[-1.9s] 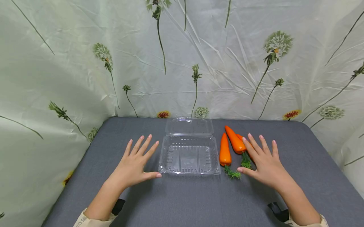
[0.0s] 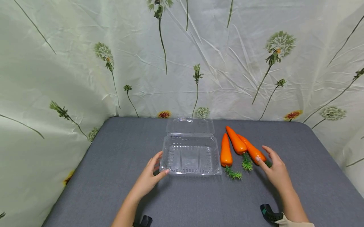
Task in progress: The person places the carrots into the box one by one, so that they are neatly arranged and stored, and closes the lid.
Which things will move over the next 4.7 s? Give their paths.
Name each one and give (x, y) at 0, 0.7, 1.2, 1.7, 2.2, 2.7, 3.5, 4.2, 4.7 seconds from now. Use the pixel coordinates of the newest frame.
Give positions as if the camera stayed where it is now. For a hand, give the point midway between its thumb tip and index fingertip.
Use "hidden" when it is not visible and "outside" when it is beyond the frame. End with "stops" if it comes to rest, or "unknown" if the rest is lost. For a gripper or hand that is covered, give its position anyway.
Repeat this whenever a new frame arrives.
orange carrot with green top: (254, 151) (254, 150) (256, 149) (260, 147) (255, 140) (238, 134) (208, 137) (191, 141) (189, 143)
right hand: (260, 153) (259, 155) (261, 155) (266, 152) (264, 146) (249, 141) (219, 140) (200, 142) (196, 142)

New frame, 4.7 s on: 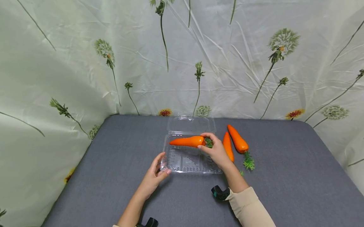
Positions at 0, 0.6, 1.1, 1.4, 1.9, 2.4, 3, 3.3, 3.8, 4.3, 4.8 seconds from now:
right hand: (198, 141) (198, 142) (200, 142) (199, 142) (198, 140) (199, 137) (211, 135) (222, 135) (235, 139) (240, 142) (241, 145)

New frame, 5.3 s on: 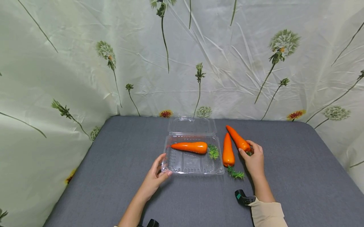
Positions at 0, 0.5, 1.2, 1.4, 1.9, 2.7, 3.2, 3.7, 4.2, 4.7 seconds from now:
orange carrot with green top: (239, 140) (240, 137) (233, 133) (229, 133) (215, 134) (195, 140) (192, 145) (191, 149) (191, 151) (192, 153)
right hand: (243, 146) (247, 143) (242, 138) (239, 138) (226, 137) (207, 141) (203, 144) (200, 147) (200, 150) (200, 154)

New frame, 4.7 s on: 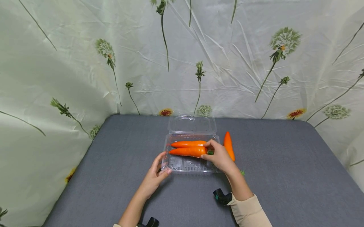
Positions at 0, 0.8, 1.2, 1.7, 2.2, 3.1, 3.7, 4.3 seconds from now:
orange carrot with green top: (229, 148) (229, 148) (229, 148) (229, 148) (229, 148) (227, 150) (229, 141) (215, 135)
right hand: (200, 152) (202, 146) (212, 140) (224, 143) (231, 150) (230, 156) (233, 149) (222, 144)

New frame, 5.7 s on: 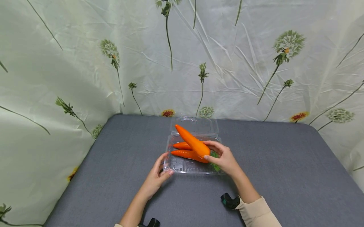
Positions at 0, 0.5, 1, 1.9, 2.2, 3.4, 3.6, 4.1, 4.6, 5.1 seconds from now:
orange carrot with green top: (195, 143) (196, 146) (194, 155) (193, 164) stops
left hand: (169, 163) (169, 163) (169, 163) (168, 164) (169, 163) (163, 141) (163, 134) (168, 129) (170, 127) (169, 124)
right hand: (202, 150) (205, 154) (204, 160) (201, 164) (201, 165) (219, 132) (220, 128) (218, 130) (217, 129) (219, 127)

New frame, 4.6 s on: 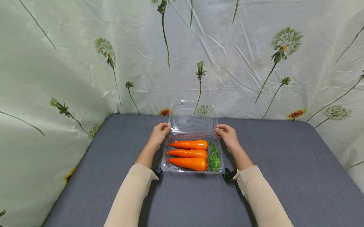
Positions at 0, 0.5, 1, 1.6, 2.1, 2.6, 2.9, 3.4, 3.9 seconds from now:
left hand: (168, 126) (167, 123) (165, 121) (162, 123) (163, 130) (165, 142) (166, 147) (166, 153) (164, 156)
right hand: (215, 128) (217, 125) (219, 124) (223, 126) (223, 133) (219, 146) (218, 151) (218, 156) (219, 158)

